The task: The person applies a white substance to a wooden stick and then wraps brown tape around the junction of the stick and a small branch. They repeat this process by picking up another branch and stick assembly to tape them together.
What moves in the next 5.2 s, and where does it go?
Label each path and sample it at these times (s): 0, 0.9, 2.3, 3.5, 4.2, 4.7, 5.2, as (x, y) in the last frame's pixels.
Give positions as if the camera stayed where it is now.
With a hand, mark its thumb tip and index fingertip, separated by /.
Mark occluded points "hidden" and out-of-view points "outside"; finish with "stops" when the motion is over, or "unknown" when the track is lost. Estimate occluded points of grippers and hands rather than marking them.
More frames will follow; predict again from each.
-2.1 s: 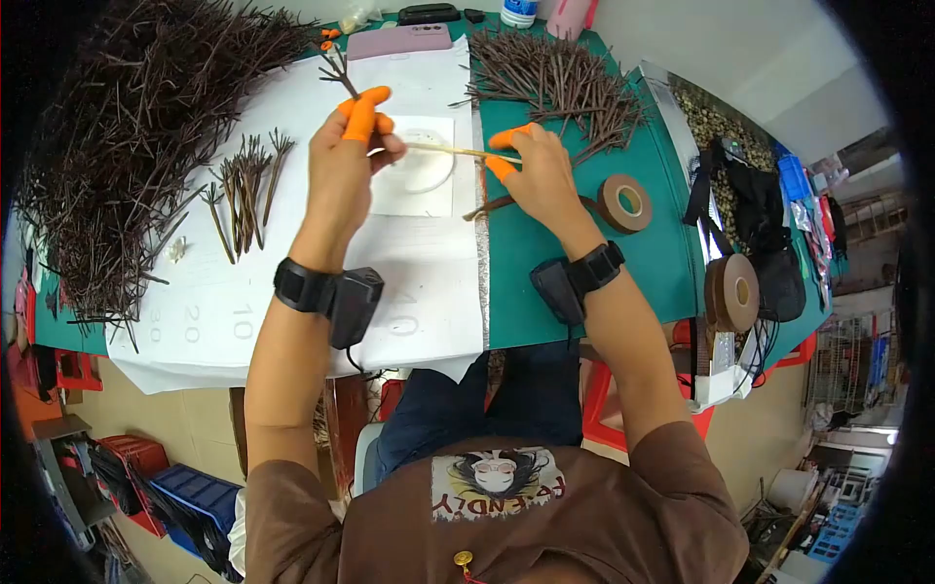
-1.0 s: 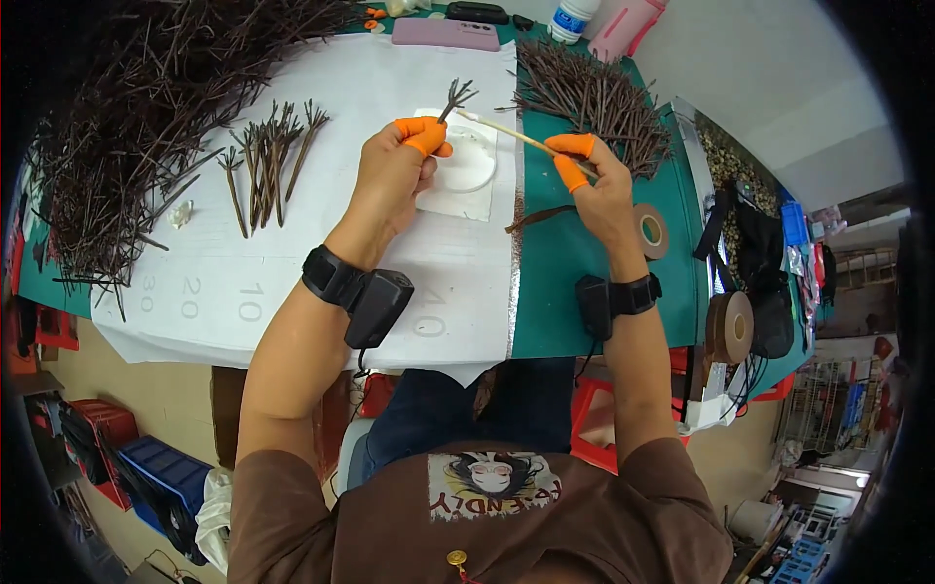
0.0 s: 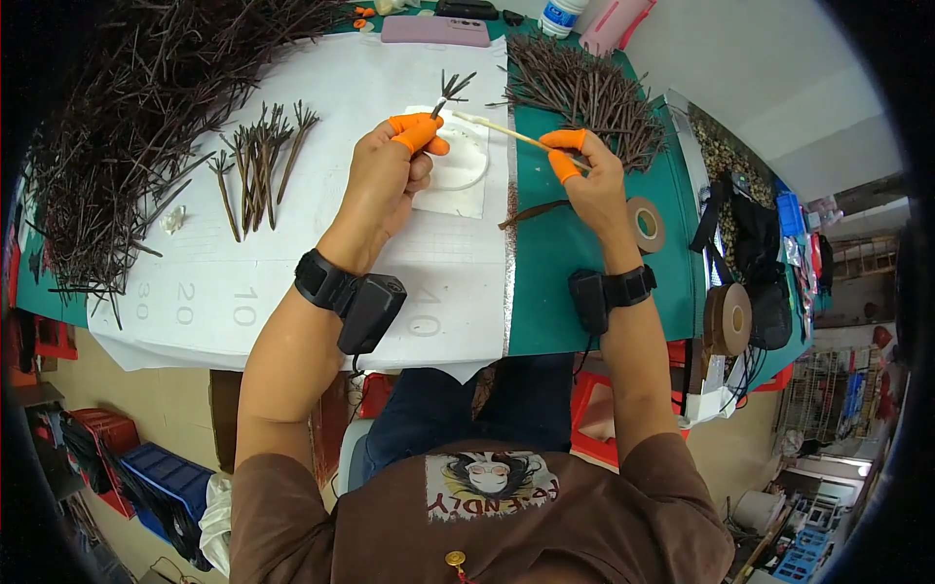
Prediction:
dark brown forked twig: (435, 114) (473, 134) (374, 180) (206, 270) (412, 167) (489, 106) (488, 128)
thin wooden glue stick: (519, 137) (508, 156) stops
small brown tape roll: (644, 223) (644, 223) (649, 256) (640, 184) (668, 181) stops
brown tape strip: (535, 212) (518, 155) (553, 254) (502, 237) (541, 261) (549, 225) (527, 231)
left hand: (430, 126)/(438, 123) (466, 148)/(476, 138) (366, 199)/(390, 189) (205, 281)/(222, 265) (398, 198)/(414, 183) (480, 119)/(486, 111) (484, 139)/(485, 134)
right hand: (557, 156)/(549, 143) (529, 176)/(526, 172) (620, 274)/(627, 226) (658, 184)/(653, 176) (624, 138)/(610, 126) (534, 154)/(531, 147) (546, 156)/(541, 150)

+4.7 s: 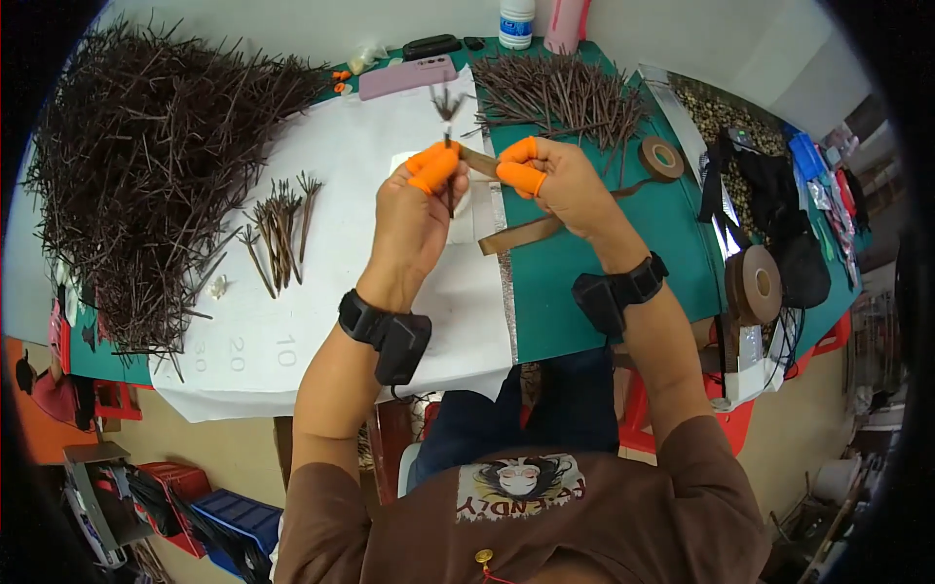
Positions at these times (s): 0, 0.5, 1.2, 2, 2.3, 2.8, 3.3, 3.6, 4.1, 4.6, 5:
dark brown forked twig: (447, 142) (456, 161) (471, 164) (474, 161) (473, 162) (474, 164) (479, 169) (484, 173) (495, 193) (492, 190) (487, 180)
brown tape strip: (514, 237) (507, 249) (507, 245) (508, 246) (508, 245) (508, 247) (511, 259) (509, 266) (515, 266) (516, 261) (509, 257)
left hand: (441, 156)/(447, 147) (453, 171)/(456, 166) (472, 174)/(468, 171) (466, 171)/(466, 173) (463, 170)/(467, 174) (464, 171)/(465, 178) (470, 175)/(471, 184) (473, 177)/(477, 189) (477, 187)/(492, 208) (487, 191)/(503, 199) (480, 188)/(480, 179)
right hand: (499, 173)/(498, 167) (513, 172)/(508, 166) (506, 179)/(507, 169) (503, 185)/(505, 174) (503, 185)/(503, 174) (505, 188)/(501, 173) (500, 184)/(494, 166) (498, 186)/(493, 168) (503, 198)/(490, 170) (505, 192)/(501, 174) (501, 185)/(497, 167)

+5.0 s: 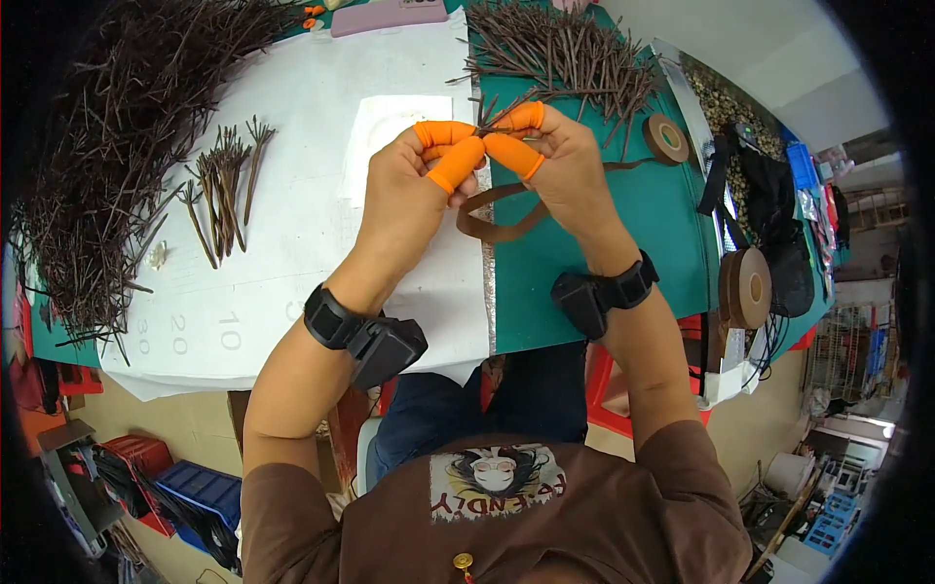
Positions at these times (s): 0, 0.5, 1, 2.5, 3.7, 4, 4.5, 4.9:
dark brown forked twig: (479, 136) (482, 142) (485, 139) (485, 139) (487, 159) (475, 170) (458, 163) (423, 154)
brown tape strip: (497, 231) (504, 224) (503, 232) (499, 226) (498, 217) (496, 214) (505, 213) (509, 140)
left hand: (469, 145)/(469, 134) (475, 142)/(481, 140) (473, 147)/(482, 158) (479, 157)/(475, 136) (474, 142)/(472, 135) (490, 163)/(473, 164) (453, 136)/(453, 145) (415, 109)/(428, 125)
right hand: (496, 144)/(493, 122) (503, 147)/(502, 125) (500, 140)/(492, 123) (504, 143)/(499, 126) (490, 150)/(488, 142) (481, 180)/(499, 165) (477, 183)/(476, 161) (554, 143)/(542, 128)

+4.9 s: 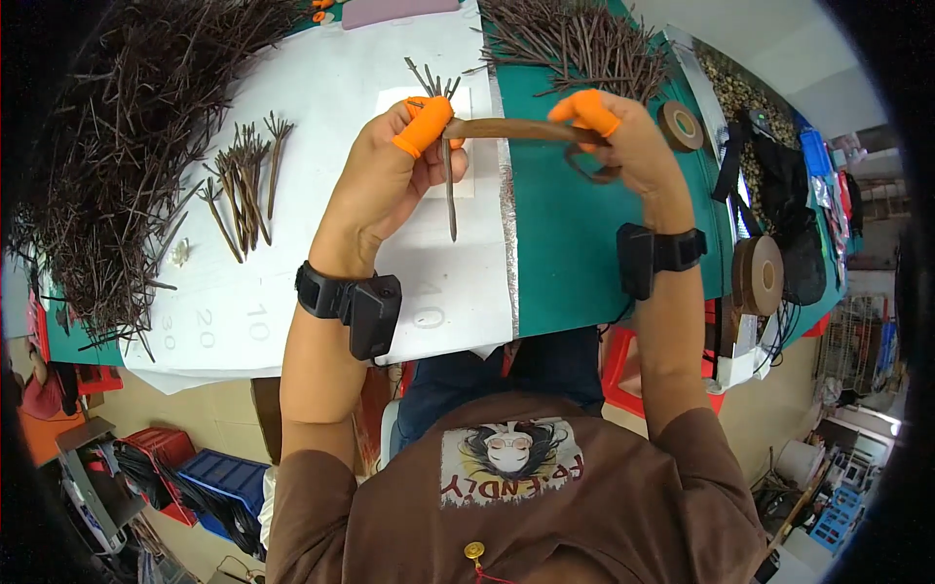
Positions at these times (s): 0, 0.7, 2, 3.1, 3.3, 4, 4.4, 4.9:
dark brown forked twig: (446, 146) (469, 156) (469, 139) (489, 110) (500, 118) (493, 113) (506, 124) (506, 113)
brown tape strip: (529, 130) (680, 210) (514, 203) (519, 179) (526, 175) (534, 212) (536, 206) (549, 203)
left hand: (437, 102)/(450, 116) (479, 123)/(476, 137) (477, 118)/(464, 113) (482, 129)/(485, 107) (487, 129)/(492, 104) (481, 130)/(469, 89) (493, 133)/(490, 115) (506, 146)/(509, 144)
right hand: (572, 132)/(560, 116) (509, 139)/(501, 124) (490, 135)/(473, 126) (508, 111)/(506, 103) (508, 117)/(505, 109) (506, 121)/(499, 99) (515, 122)/(510, 101) (522, 127)/(515, 107)

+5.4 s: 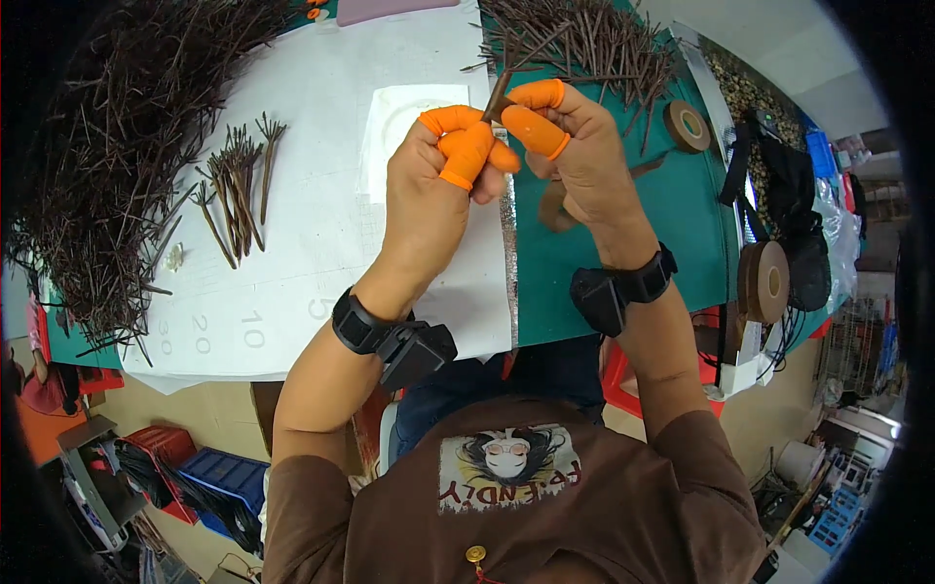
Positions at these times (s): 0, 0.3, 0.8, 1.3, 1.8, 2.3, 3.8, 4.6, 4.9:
dark brown forked twig: (491, 111) (497, 110) (504, 114) (509, 116) (510, 115) (514, 115) (464, 144) stops
brown tape strip: (552, 209) (555, 209) (562, 210) (566, 207) (568, 206) (569, 197) (545, 146) (539, 144) (644, 178)
left hand: (483, 131)/(485, 123) (481, 130)/(492, 127) (499, 150)/(494, 137) (495, 144)/(509, 141) (508, 153)/(498, 155) (510, 153)/(521, 162) (460, 124)/(456, 128) (451, 123)/(452, 125) (450, 117)/(463, 119)
right hand: (515, 123)/(507, 99) (509, 124)/(502, 96) (519, 124)/(512, 109) (526, 121)/(508, 101) (527, 124)/(512, 100) (523, 133)/(508, 114) (495, 152)/(492, 140) (490, 146)/(484, 135) (489, 153)/(474, 155)

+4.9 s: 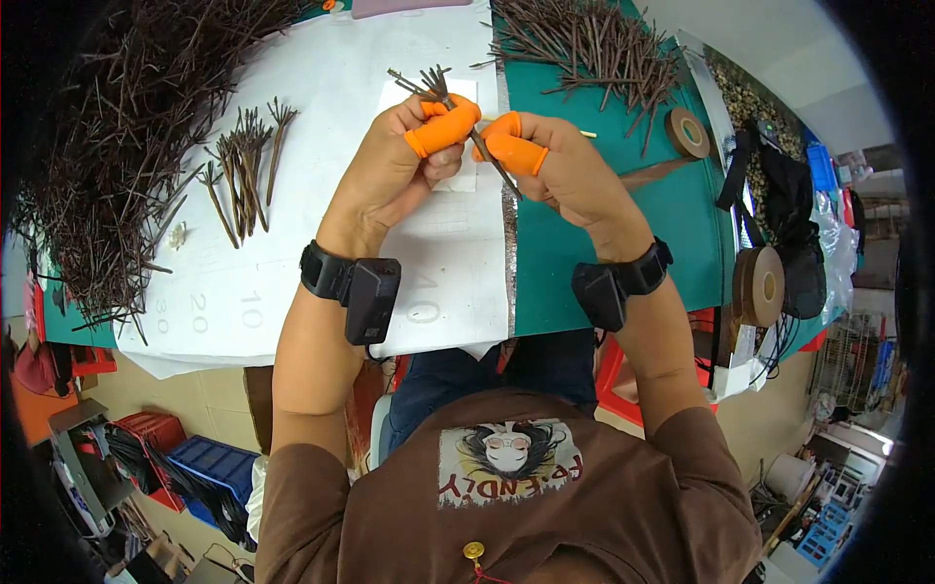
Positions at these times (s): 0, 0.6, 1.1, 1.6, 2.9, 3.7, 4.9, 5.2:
dark brown forked twig: (472, 133) (466, 126) (470, 126) (467, 122) (471, 127) (471, 111) (464, 126) (462, 123)
brown tape strip: (643, 175) (492, 138) (544, 136) (545, 143) (544, 131) (546, 130) (503, 149) (546, 136)
left hand: (459, 108)/(471, 111) (469, 112)/(461, 131) (456, 115)/(481, 118) (468, 114)/(475, 128) (470, 125)/(483, 133) (475, 127)/(482, 120) (469, 130)/(480, 134) (461, 129)/(483, 120)
right hand: (495, 145)/(480, 147) (509, 136)/(507, 127) (509, 142)/(509, 132) (503, 138)/(501, 132) (514, 138)/(510, 130) (507, 131)/(511, 116) (519, 140)/(521, 130) (508, 141)/(504, 132)

